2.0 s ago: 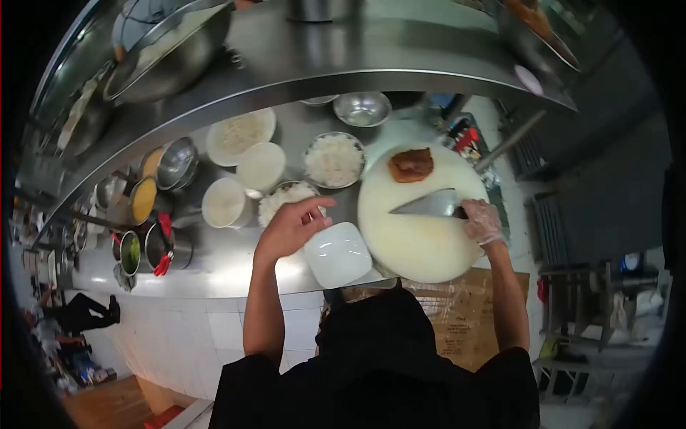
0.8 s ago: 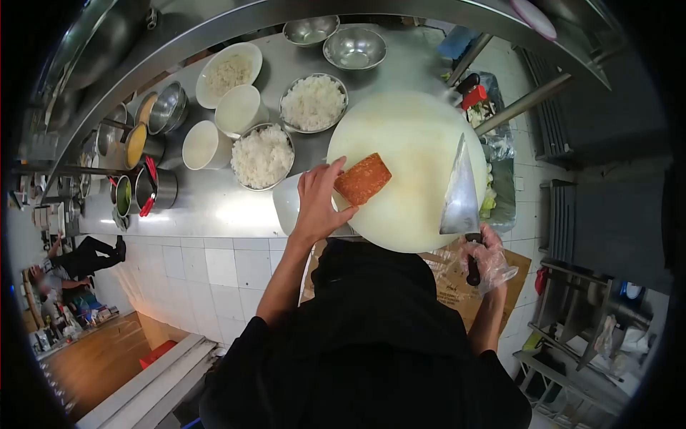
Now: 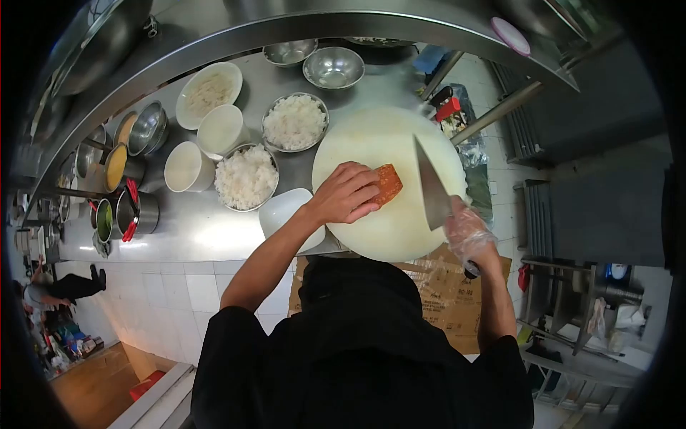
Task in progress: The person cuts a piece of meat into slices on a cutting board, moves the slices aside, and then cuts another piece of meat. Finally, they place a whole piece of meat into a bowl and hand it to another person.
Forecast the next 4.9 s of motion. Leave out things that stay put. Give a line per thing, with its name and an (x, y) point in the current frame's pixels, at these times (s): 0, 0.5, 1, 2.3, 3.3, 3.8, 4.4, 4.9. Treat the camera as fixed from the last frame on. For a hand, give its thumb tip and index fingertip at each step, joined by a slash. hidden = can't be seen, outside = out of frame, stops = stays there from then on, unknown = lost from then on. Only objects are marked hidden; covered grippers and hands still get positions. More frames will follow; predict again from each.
black-handled wide knife: (435, 193) (398, 183) (412, 187) (435, 167) (458, 181) (465, 237) (443, 96) (443, 96)
red-handled knife: (447, 109) (447, 109) (447, 109) (447, 109) (447, 109) (447, 109) (447, 109) (503, 102)
left hand: (375, 208)/(374, 191) (373, 201)/(383, 188) (372, 200)/(383, 187) (503, 163)/(504, 160) (384, 211)/(383, 179) (336, 174)/(341, 155) (311, 253)/(320, 220) (296, 312)/(289, 309)
right hand: (448, 218)/(447, 211) (423, 225)/(426, 217) (433, 203)/(439, 200) (562, 257)/(564, 242) (479, 222)/(479, 197) (479, 259)/(476, 243) (469, 112)/(472, 113) (531, 94)/(533, 100)

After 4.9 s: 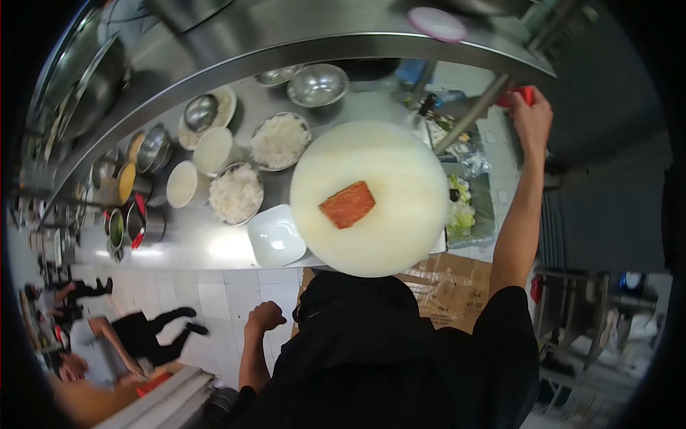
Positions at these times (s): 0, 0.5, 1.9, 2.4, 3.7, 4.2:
red-handled knife: (482, 104) (534, 219) (373, 212) (361, 188) (352, 200) (368, 219)
left hand: (284, 321)/(279, 318) (291, 258)/(292, 245) (348, 217)/(354, 204) (345, 219)/(349, 203) stops
right hand: (512, 91)/(516, 97) (498, 246)/(509, 228) (403, 261)/(403, 242) (385, 227)/(393, 219) (383, 240)/(389, 231) (395, 256)/(402, 249)

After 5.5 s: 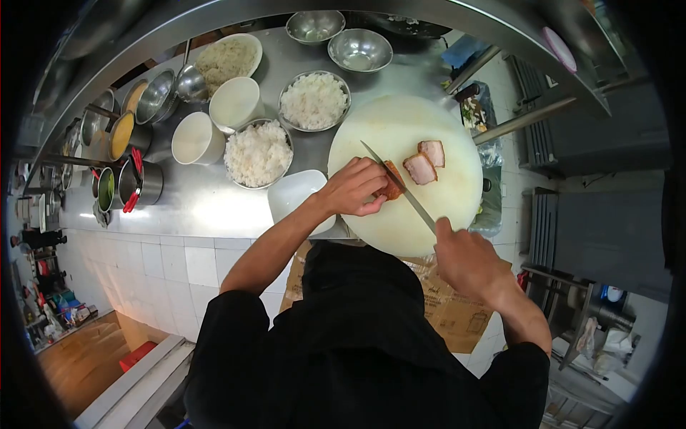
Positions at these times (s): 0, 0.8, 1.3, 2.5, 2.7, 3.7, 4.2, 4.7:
red-handled knife: (408, 194) (386, 175) (399, 186) (470, 206) (469, 210) (473, 208) (481, 212) (483, 208)
roast pork belly block: (388, 182) (386, 183) (382, 184) (376, 125) (385, 118) stops
pork belly slice: (419, 168) (419, 168) (419, 168) (419, 168) (419, 168) (419, 168) (427, 172) (395, 182)
pork belly slice: hidden hidden (400, 170) (400, 170) (400, 170) (384, 168) (364, 148) (364, 148)
left hand: (378, 198)/(384, 187) (378, 198)/(384, 187) (373, 196)/(380, 187) (362, 132)/(400, 99) (318, 158)/(313, 124) (369, 165)/(412, 148) (426, 183)/(440, 154) (402, 207)/(407, 183)
right hand: (447, 251)/(448, 238) (411, 222)/(419, 215) (428, 226)/(434, 219) (465, 245)/(469, 245) (467, 255)/(472, 250) (470, 252)/(476, 250) (476, 256)/(479, 250) (487, 251)/(490, 242)

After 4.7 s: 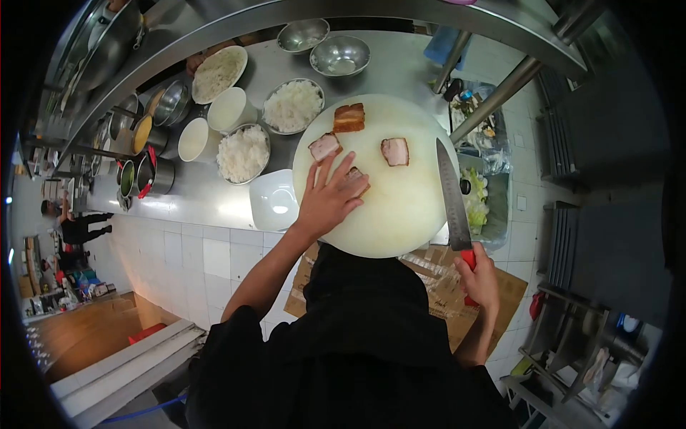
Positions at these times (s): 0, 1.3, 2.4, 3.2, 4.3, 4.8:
red-handled knife: (456, 211) (449, 193) (399, 253) (427, 219) (450, 196) (423, 193)
pork belly slice: (394, 151) (394, 151) (394, 151) (394, 151) (413, 189) (417, 185)
pork belly slice: (355, 180) (339, 172) stops
gray cloth: (122, 201) (122, 201) (125, 197) (186, 202) (201, 196) (201, 196)
left hand: (359, 205)/(364, 181) (198, 248)/(176, 243) (135, 208)/(132, 200) (203, 205)/(187, 187) (403, 208)/(410, 196) (406, 202)/(417, 198)
right hand: (457, 260)/(463, 250) (469, 252)/(465, 231) (379, 318)/(396, 294) (426, 264)/(431, 243) (469, 243)/(472, 234) (445, 246)/(448, 239)

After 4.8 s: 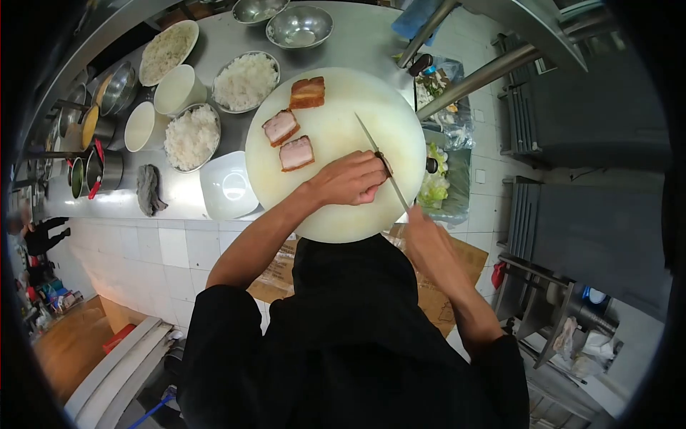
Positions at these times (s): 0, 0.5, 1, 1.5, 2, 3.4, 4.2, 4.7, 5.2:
red-handled knife: (389, 174) (374, 148) (391, 183) (376, 165) (366, 159) (447, 190) (454, 218) (432, 187) (426, 202)
gray cloth: (150, 190) (150, 190) (150, 190) (150, 190) (150, 190) (171, 183) (181, 194) stops
left hand: (370, 183)/(383, 179) (366, 191)/(381, 181) (365, 186)/(378, 180) (355, 188)/(362, 183) (355, 185)/(363, 181) (176, 200)/(169, 184) (388, 160)/(393, 155) (373, 179)/(375, 149) (384, 183)/(374, 146)
right hand: (414, 229)/(417, 222) (399, 198)/(402, 193) (423, 242)/(424, 238) (410, 218)/(411, 211) (397, 214)/(398, 208) (445, 233)/(445, 221) (466, 259)/(461, 248) (460, 227)/(467, 220) (451, 247)/(458, 239)

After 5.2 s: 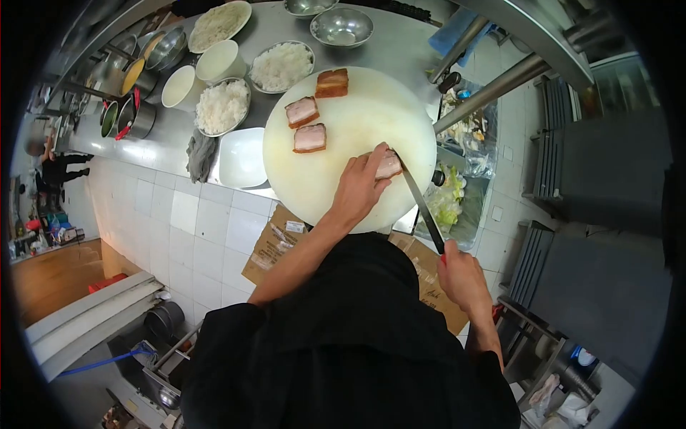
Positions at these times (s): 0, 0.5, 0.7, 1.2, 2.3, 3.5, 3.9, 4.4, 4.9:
red-handled knife: (424, 211) (443, 172) (440, 176) (432, 180) (383, 185) (362, 161) (431, 206) (420, 219) (415, 184)
pork belly slice: (388, 164) (392, 120) stops
pork belly slice: (310, 138) (310, 138) (308, 139) (376, 182) (375, 180) (375, 178) (373, 174) stops
left hand: (387, 183)/(383, 145) (375, 156)/(363, 116) (312, 159)/(299, 129) (370, 197)/(372, 165) (360, 205)/(364, 192) (353, 197)/(359, 194) (357, 192)/(367, 166) (378, 192)/(377, 151) (304, 123)/(297, 97)
right hand: (441, 262)/(450, 255) (459, 222)/(459, 201) (446, 235)/(451, 204) (440, 235)/(438, 225) (407, 239)/(415, 236) (382, 210)/(389, 205) (441, 258)/(451, 254) (434, 268)/(445, 261) (433, 246)/(435, 240)

